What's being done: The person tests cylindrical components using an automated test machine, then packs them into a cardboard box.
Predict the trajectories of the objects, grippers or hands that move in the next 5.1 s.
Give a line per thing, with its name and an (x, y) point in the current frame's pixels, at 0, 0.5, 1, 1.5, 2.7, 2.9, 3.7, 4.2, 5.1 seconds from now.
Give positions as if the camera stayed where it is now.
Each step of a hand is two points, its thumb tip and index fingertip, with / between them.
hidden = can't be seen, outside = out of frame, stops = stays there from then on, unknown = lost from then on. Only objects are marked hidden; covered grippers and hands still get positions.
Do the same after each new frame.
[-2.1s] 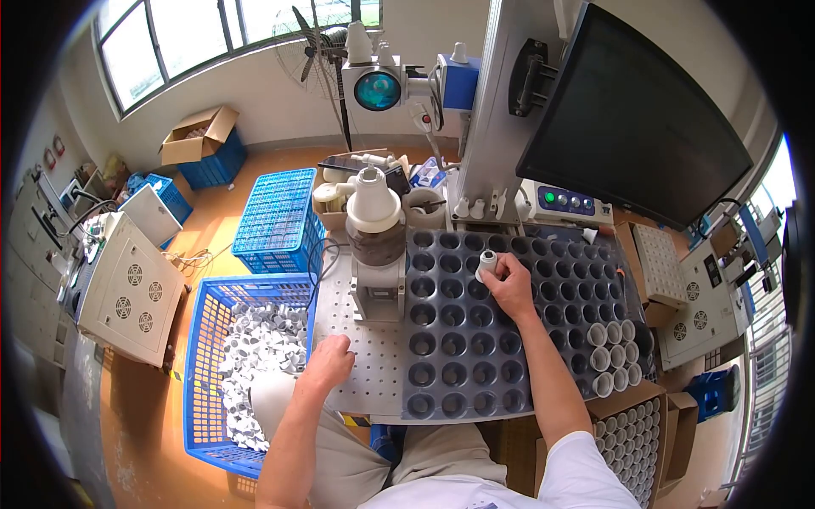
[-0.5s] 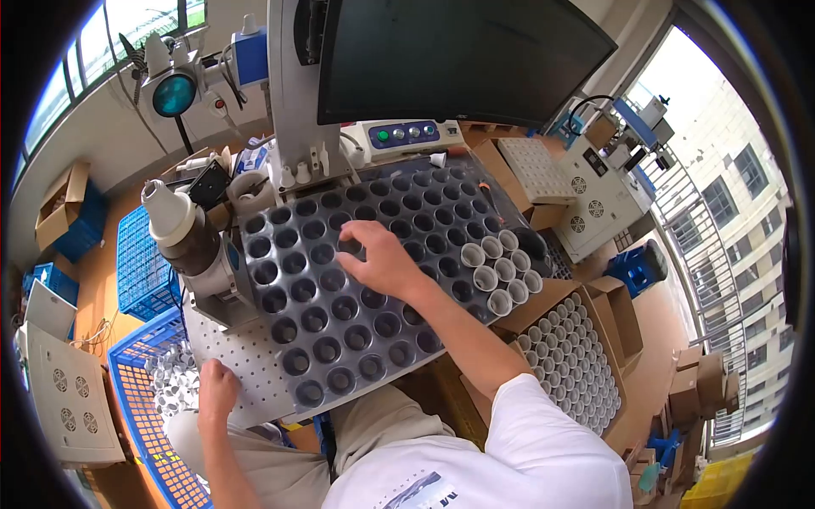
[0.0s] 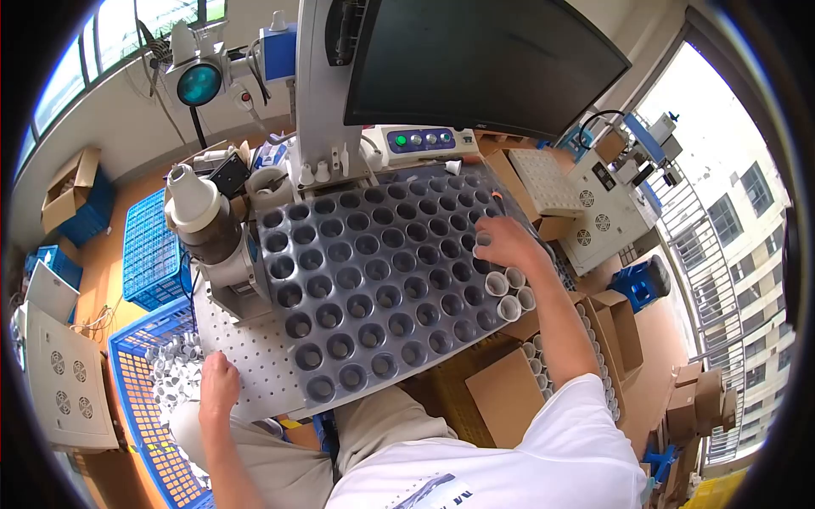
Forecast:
white conical plastic housing: (483, 242) (360, 225) (360, 224) (360, 223) (360, 212) (274, 165) (189, 191) stops
white conical plastic housing: (502, 254) (502, 254) (502, 254) (502, 254) (502, 254) (502, 254) (503, 243) (504, 235) (348, 272)
white conical plastic housing: (518, 248) (518, 248) (518, 248) (518, 248) (518, 248) (518, 248) (518, 248) (480, 238) (395, 217)
left hand: (226, 367)/(226, 367) (232, 366)/(229, 364) (243, 367)/(240, 369) (244, 366)/(241, 367) (143, 242)/(154, 226) (163, 171)/(178, 172) (211, 361)/(208, 360) (208, 362)/(206, 361) (220, 361)/(217, 362)
right hand: (476, 251)/(474, 229) (359, 234)/(376, 227) (359, 233)/(377, 229) (358, 234)/(378, 229) (356, 217)/(372, 218) (267, 179)/(293, 180) (466, 251)/(475, 226) (501, 248)/(507, 225) (384, 219)/(406, 221)

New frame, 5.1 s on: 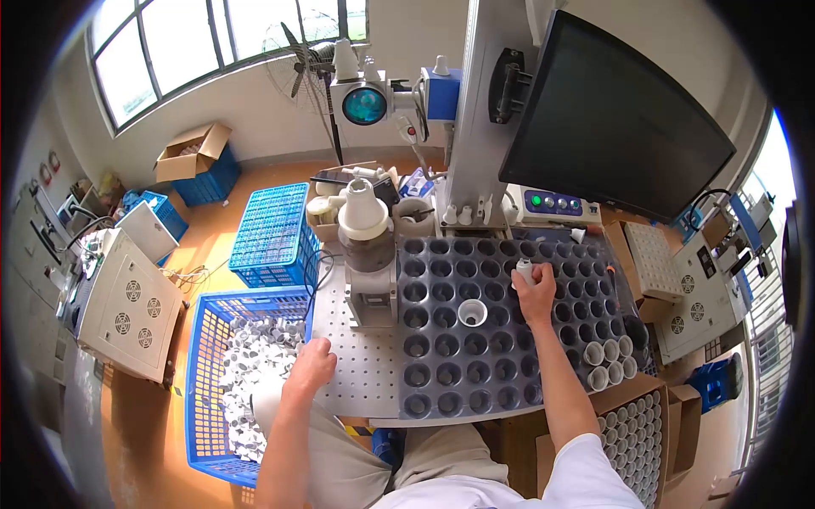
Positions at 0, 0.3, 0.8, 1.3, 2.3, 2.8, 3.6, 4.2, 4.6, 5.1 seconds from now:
white conical plastic housing: (362, 204) (362, 204) (362, 204) (362, 204) (225, 359) hidden hidden hidden hidden hidden
white conical plastic housing: (472, 312) (472, 312) (472, 312) (472, 312) (477, 309) (479, 308) (483, 270) stops
white conical plastic housing: (525, 272) (524, 272) (522, 273) (523, 271) (359, 207) stops
left hand: (329, 354)/(324, 354) (332, 356)/(326, 355) (331, 357)/(326, 355) (320, 347)/(324, 352) (254, 323)/(252, 321) (337, 360)/(331, 359) stops
right hand: (516, 273)/(535, 279) (519, 273)/(535, 280) (518, 272)/(536, 281) (519, 272)/(536, 282) (365, 219)/(378, 218) (479, 315)/(475, 294) (478, 278)/(495, 274) stops

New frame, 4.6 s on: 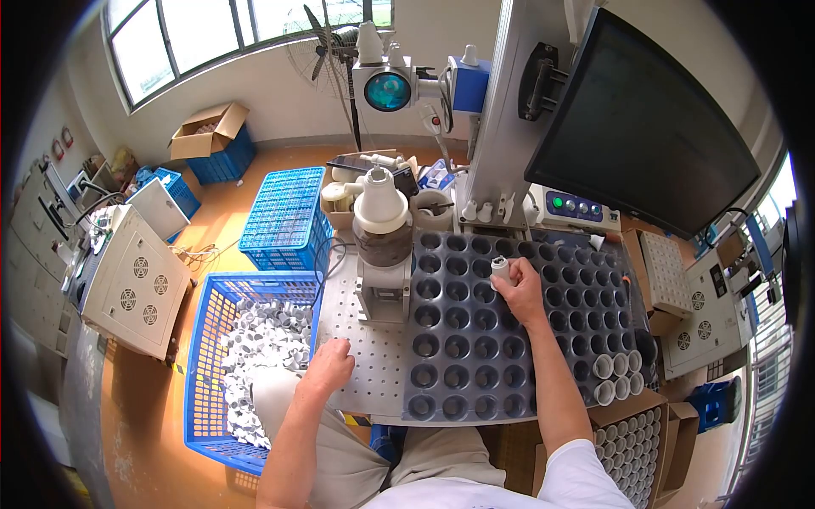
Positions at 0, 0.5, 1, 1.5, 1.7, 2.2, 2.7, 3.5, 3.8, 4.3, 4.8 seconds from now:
white conical plastic housing: (500, 271) (500, 271) (500, 270) (377, 194) stops
white conical plastic housing: (379, 195) (379, 195) (379, 195) (294, 218) hidden hidden hidden hidden hidden hidden hidden
white conical plastic housing: (604, 366) (604, 366) (604, 366) (604, 366) (604, 366) (596, 346) (587, 323) (522, 271) stops
left hand: (347, 356)/(342, 355) (347, 356)/(341, 356) (321, 310)/(335, 301) (276, 196)/(292, 210) (237, 289)/(239, 287) (329, 346)/(328, 346) (332, 347)/(330, 347) (344, 353)/(339, 351) stops
right hand: (496, 278)/(510, 276) (496, 279)/(513, 278) (498, 276)/(516, 279) (378, 200)/(413, 206) (376, 210)/(399, 213) (583, 356)/(592, 330) (588, 334)/(594, 314) (516, 277)/(536, 281) stops

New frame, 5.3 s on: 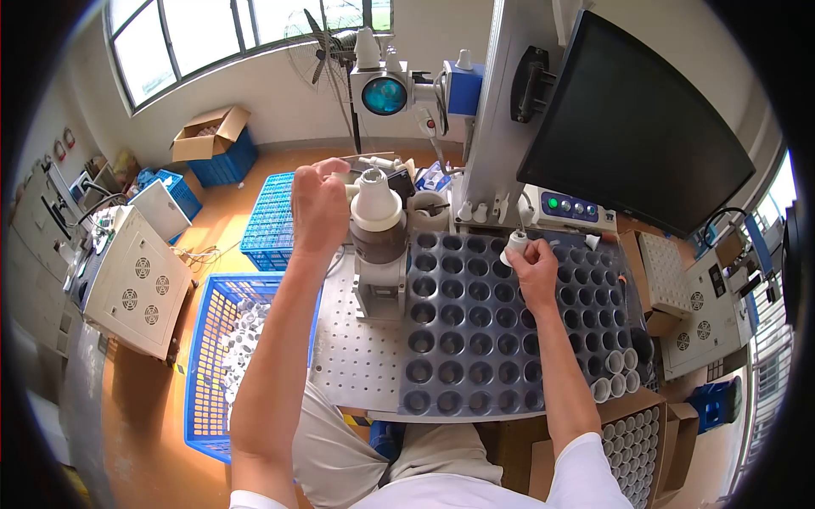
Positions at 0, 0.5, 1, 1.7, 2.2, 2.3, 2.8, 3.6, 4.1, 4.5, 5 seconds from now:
white conical plastic housing: (514, 248) (372, 193) (375, 193) (375, 193) (375, 193) (375, 193) (375, 193) (375, 193) (375, 193) (240, 262) hidden
white conical plastic housing: (614, 361) (614, 361) (618, 352) (623, 338) (519, 311) (518, 311) (507, 312) stops
white conical plastic housing: (629, 359) (629, 359) (629, 359) (591, 313) (553, 274) (558, 272) (551, 284) (550, 284) (555, 261) (373, 193) (375, 193)
left hand: (334, 190)/(349, 191) (231, 287)/(233, 286) (335, 346)/(334, 346) (337, 346)/(333, 347) (339, 350)/(335, 348) (344, 350)/(340, 348) (353, 354)/(349, 355) (353, 355)/(349, 355) (318, 201)/(329, 196) (229, 257)/(242, 260) (343, 345)/(339, 343)
right hand: (509, 250)/(528, 259) (363, 205)/(389, 213) (580, 345)/(599, 324) (614, 347)/(631, 332) (550, 284)/(560, 274) (552, 283)/(564, 278) (546, 282)/(562, 292) (547, 281)/(561, 292) (554, 257)/(563, 270) (366, 204)/(393, 209) (486, 318)/(497, 284)

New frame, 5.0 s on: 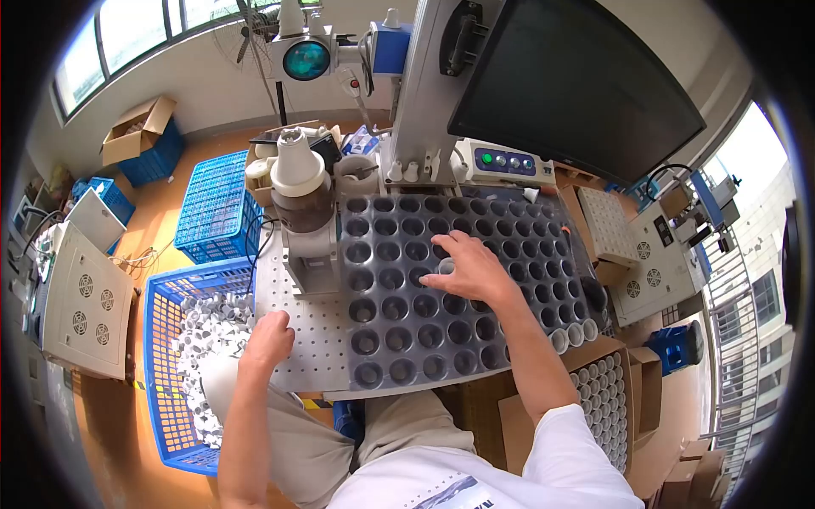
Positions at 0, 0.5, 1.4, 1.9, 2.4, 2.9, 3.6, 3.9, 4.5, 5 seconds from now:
white conical plastic housing: (447, 267) (457, 215) (455, 222) (454, 222) (455, 222) (456, 221) (292, 154) stops
white conical plastic housing: (295, 155) (295, 155) (295, 155) (295, 155) (295, 155) (295, 155) (179, 215) hidden hidden hidden
white conical plastic housing: (590, 330) (590, 330) (590, 330) (590, 330) (590, 330) (590, 330) (590, 330) (590, 330) (598, 311) (605, 292)
left hand: (284, 327)/(279, 325) (278, 325)/(274, 324) (291, 333)/(285, 332) (291, 333)/(285, 333) (291, 332)/(285, 332) (278, 321)/(279, 325) (163, 207)/(183, 211) (210, 315)/(207, 309) (286, 326)/(286, 328) (285, 327)/(284, 327)
right hand: (428, 278)/(435, 241) (454, 226)/(472, 223) (451, 228)/(472, 231) (452, 228)/(473, 231) (451, 228)/(472, 231) (451, 228)/(472, 230) (285, 160)/(321, 168) (301, 181)/(322, 176) (584, 347)/(582, 315) (602, 308)/(607, 287)

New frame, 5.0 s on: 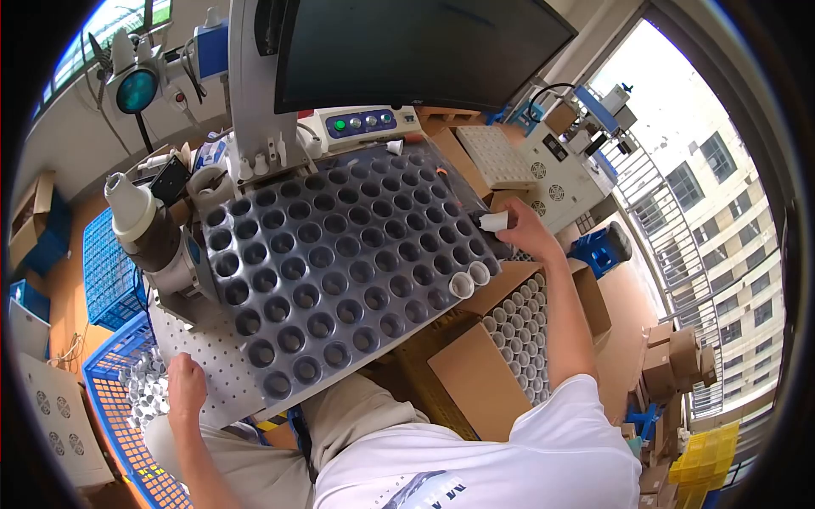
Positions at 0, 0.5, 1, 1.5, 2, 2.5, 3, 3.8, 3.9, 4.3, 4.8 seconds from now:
white conical plastic housing: (494, 221) (300, 209) (300, 210) (300, 211) (302, 210) (290, 189) (123, 200) stops
white conical plastic housing: (479, 274) (479, 274) (479, 274) (479, 274) (479, 274) (479, 274) (479, 274) (482, 266) (485, 239) (315, 208) (317, 210)
left hand: (191, 366)/(190, 366) (194, 364)/(192, 364) (204, 363)/(201, 365) (205, 362)/(202, 366) (206, 362)/(202, 365) (82, 235)/(99, 231) (81, 376)/(77, 373) (184, 367)/(184, 368) (182, 366)/(182, 368) (186, 365)/(184, 364) (203, 364)/(200, 365)
right hand: (495, 239)/(495, 216) (297, 212)/(322, 211) (297, 212)/(320, 213) (297, 212)/(319, 214) (297, 212)/(319, 213) (281, 185)/(306, 192) (108, 218)/(129, 209) (493, 277)/(482, 249) (488, 255)/(486, 231) (313, 217)/(336, 212) (311, 216)/(333, 215)

